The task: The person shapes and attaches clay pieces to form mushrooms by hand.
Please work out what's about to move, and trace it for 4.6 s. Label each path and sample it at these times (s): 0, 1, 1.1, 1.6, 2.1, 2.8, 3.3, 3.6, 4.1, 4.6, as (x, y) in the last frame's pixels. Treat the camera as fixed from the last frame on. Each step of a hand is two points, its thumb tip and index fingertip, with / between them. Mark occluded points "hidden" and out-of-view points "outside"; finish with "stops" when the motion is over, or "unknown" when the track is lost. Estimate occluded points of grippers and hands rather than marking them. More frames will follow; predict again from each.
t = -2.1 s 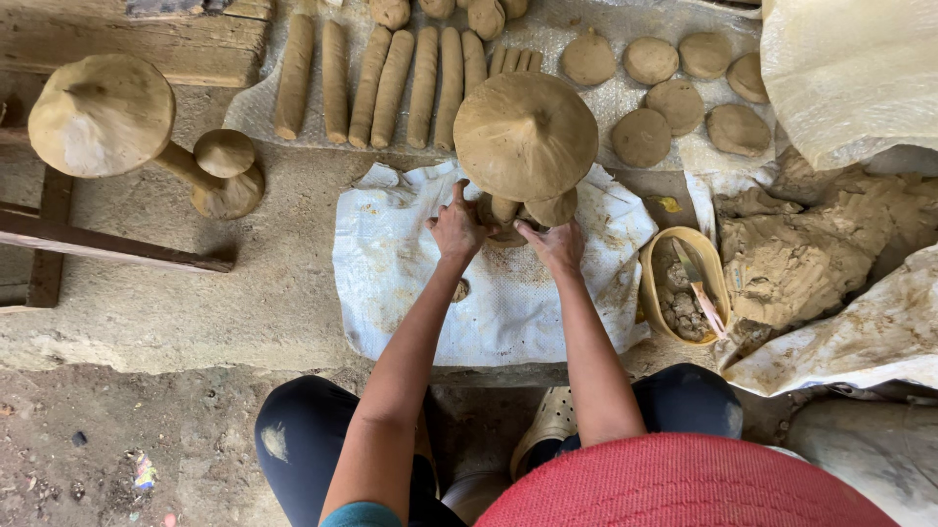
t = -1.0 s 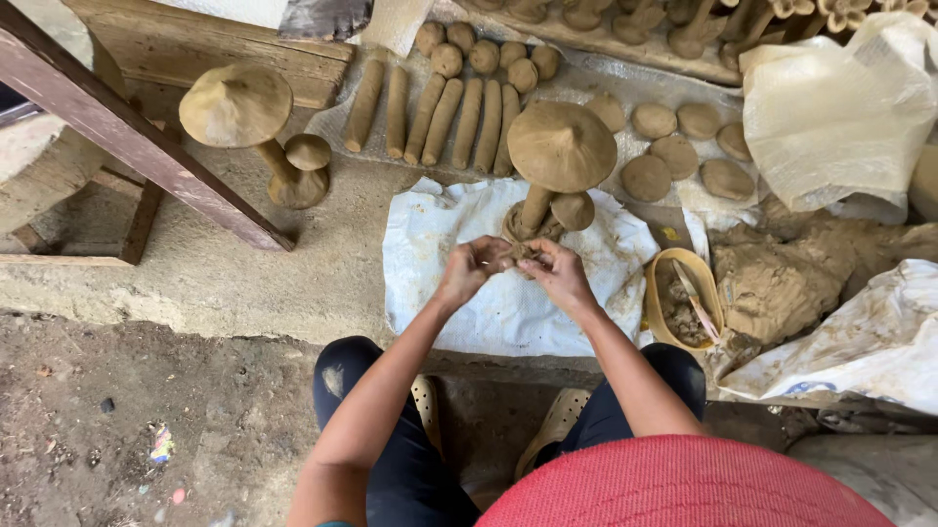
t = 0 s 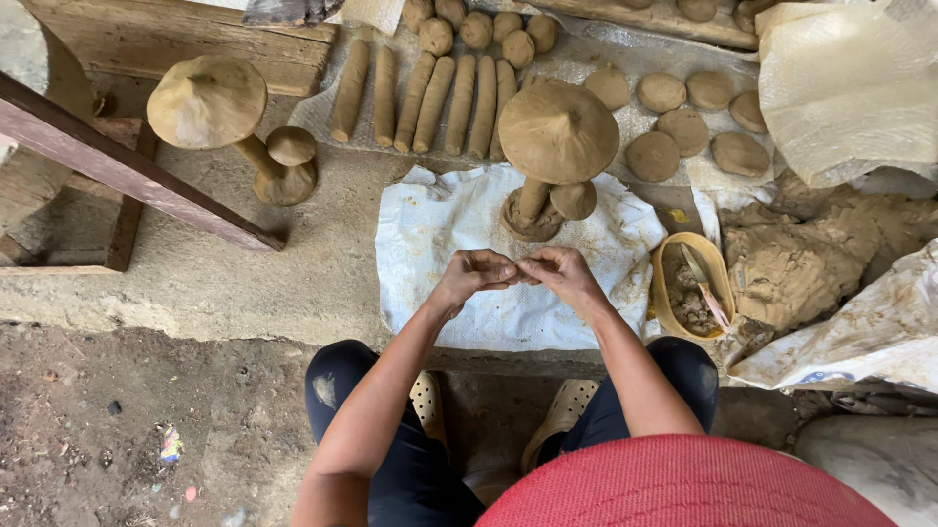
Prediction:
right hand: (523, 266)/(517, 261) (529, 266)/(523, 256) (529, 269)/(523, 257) (531, 269)/(523, 264) (524, 279)/(521, 263) (541, 272)/(535, 267) (534, 286)/(526, 259) (537, 279)/(530, 264) (537, 288)/(526, 276) (541, 277)/(532, 270)

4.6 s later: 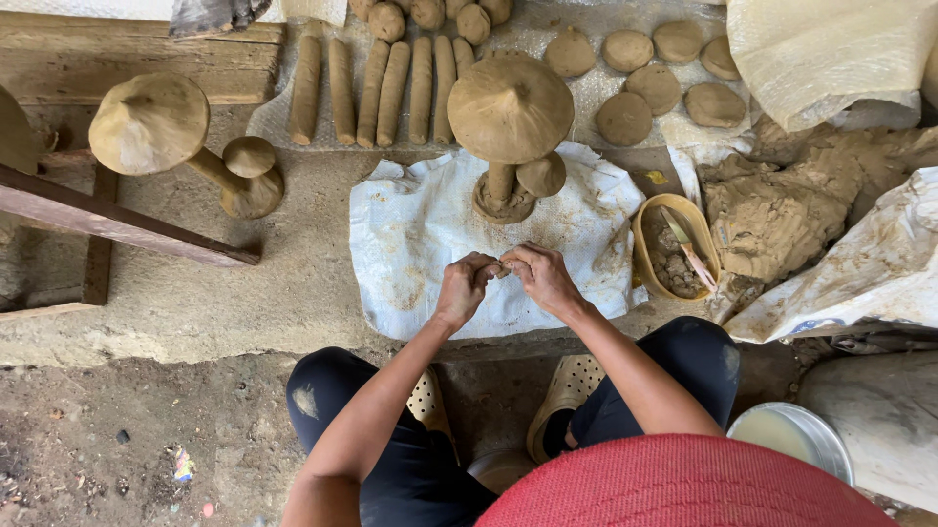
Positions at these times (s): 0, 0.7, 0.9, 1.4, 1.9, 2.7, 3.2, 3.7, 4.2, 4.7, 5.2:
small lump of clay: (503, 266) (589, 196) (574, 178) hidden hidden hidden hidden hidden hidden hidden hidden
left hand: (493, 268)/(497, 267) (483, 237)/(465, 185) (495, 223)/(477, 164) (506, 216)/(501, 176) (505, 221)/(512, 172) (505, 223)/(509, 174) (505, 223)/(502, 172) (511, 212)/(494, 173) (509, 209)/(495, 172) (510, 220)/(485, 177) (512, 231)/(483, 175)
right hand: (514, 263)/(505, 257) (600, 196)/(596, 192) (577, 174)/(572, 167) (560, 165)/(553, 160) (565, 166)/(557, 165) (552, 149)/(546, 146) (549, 150)/(543, 146) (548, 154)/(541, 150) (546, 155)/(538, 150) stops

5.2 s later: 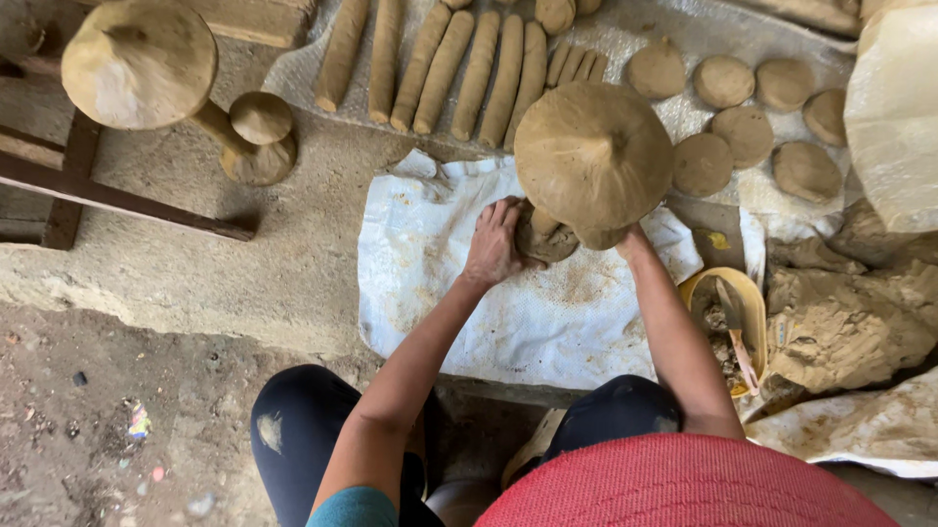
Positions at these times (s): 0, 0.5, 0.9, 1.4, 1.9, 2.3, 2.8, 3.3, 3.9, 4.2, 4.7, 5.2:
left hand: (542, 271)/(525, 200) (540, 264)/(526, 214) (526, 256)/(524, 231) (522, 274)/(523, 231) (472, 295)/(467, 250) (466, 298)/(461, 253) (471, 297)/(467, 252) (469, 298)/(464, 255) (467, 299)/(463, 254) (466, 300)/(461, 258) (474, 301)/(470, 265) (474, 301)/(469, 266)
right hand: (597, 188)/(589, 175) (596, 187)/(587, 173) (596, 186)/(587, 172) (611, 225)/(603, 209) (587, 322)/(577, 270) (537, 298)/(550, 244) (544, 248)/(618, 243) (533, 237)/(605, 231) (547, 240)/(600, 228) (557, 238)/(595, 232) (545, 240)/(600, 236) (557, 234)/(597, 237)

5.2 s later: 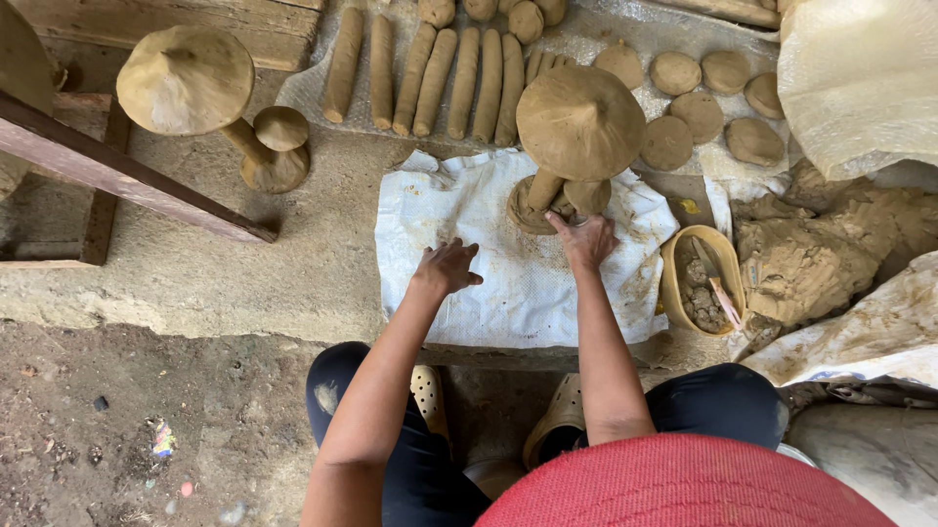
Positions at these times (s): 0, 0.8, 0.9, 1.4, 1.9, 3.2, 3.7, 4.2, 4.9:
left hand: (481, 281)/(473, 253) (479, 285)/(471, 256) (479, 286)/(472, 257) (468, 258)/(460, 220) (469, 252)/(457, 216) (478, 271)/(475, 240) (474, 287)/(472, 238) (467, 289)/(469, 238) (459, 296)/(463, 242)
right hand: (547, 219)/(582, 220) (555, 218)/(583, 219) (553, 220)/(582, 226) (573, 265)/(574, 258) (523, 234)/(517, 212) (536, 236)/(538, 238) (540, 237)/(526, 209) (582, 281)/(581, 268) (690, 268)/(681, 255)

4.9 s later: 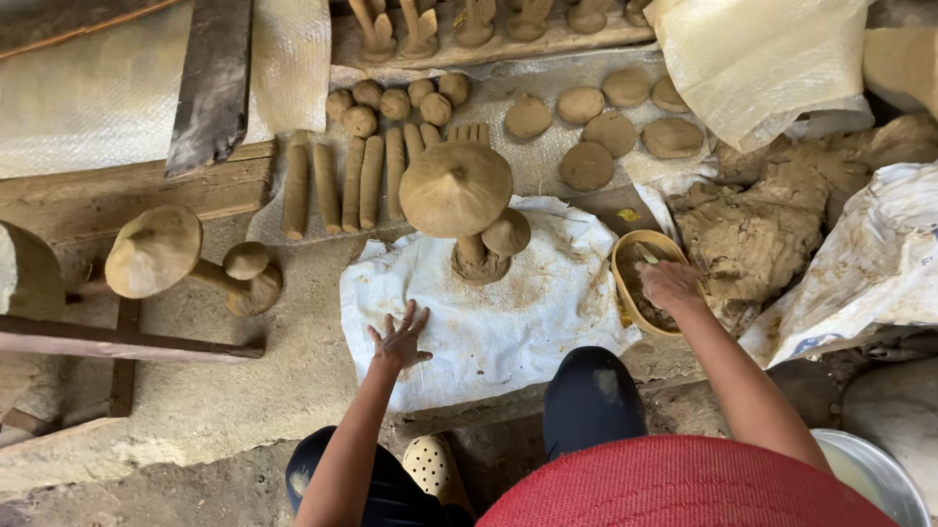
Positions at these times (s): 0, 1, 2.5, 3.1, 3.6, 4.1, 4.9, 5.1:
left hand: (434, 359)/(428, 308) (442, 344)/(429, 306) (491, 302)/(469, 251) (480, 293)/(466, 251) (485, 285)/(486, 244) (485, 288)/(496, 251) stops
right hand: (652, 277)/(642, 267) (536, 207)/(535, 207) (490, 280)/(498, 263) (506, 283)/(519, 271) (508, 271)/(521, 258) stops

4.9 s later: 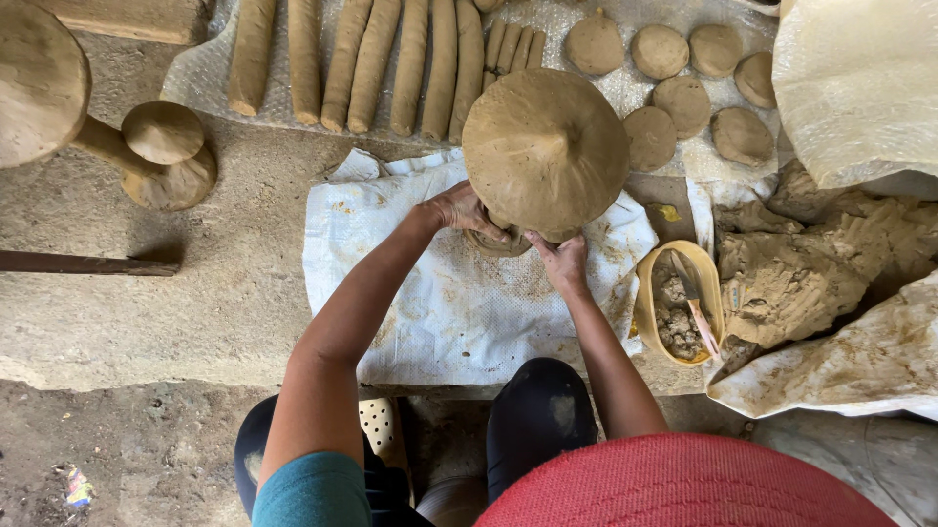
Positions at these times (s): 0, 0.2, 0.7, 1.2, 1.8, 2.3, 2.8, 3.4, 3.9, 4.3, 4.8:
left hand: (501, 251)/(519, 202) (500, 250)/(516, 204) (498, 254)/(519, 204) (494, 250)/(508, 192) (491, 248)/(513, 193) (493, 245)/(505, 185) (491, 244)/(504, 186) (485, 243)/(499, 190) (487, 242)/(500, 190) (488, 246)/(496, 189) (490, 232)/(473, 177)
right hand: (528, 234)/(540, 223) (527, 235)/(540, 223) (526, 236)/(536, 226) (525, 235)/(537, 228) (529, 237)/(536, 229) (525, 239)/(536, 231) (521, 233)/(535, 237) (507, 248)/(511, 235) (506, 245)/(534, 232) (512, 229)/(526, 225) (568, 223)/(594, 194)

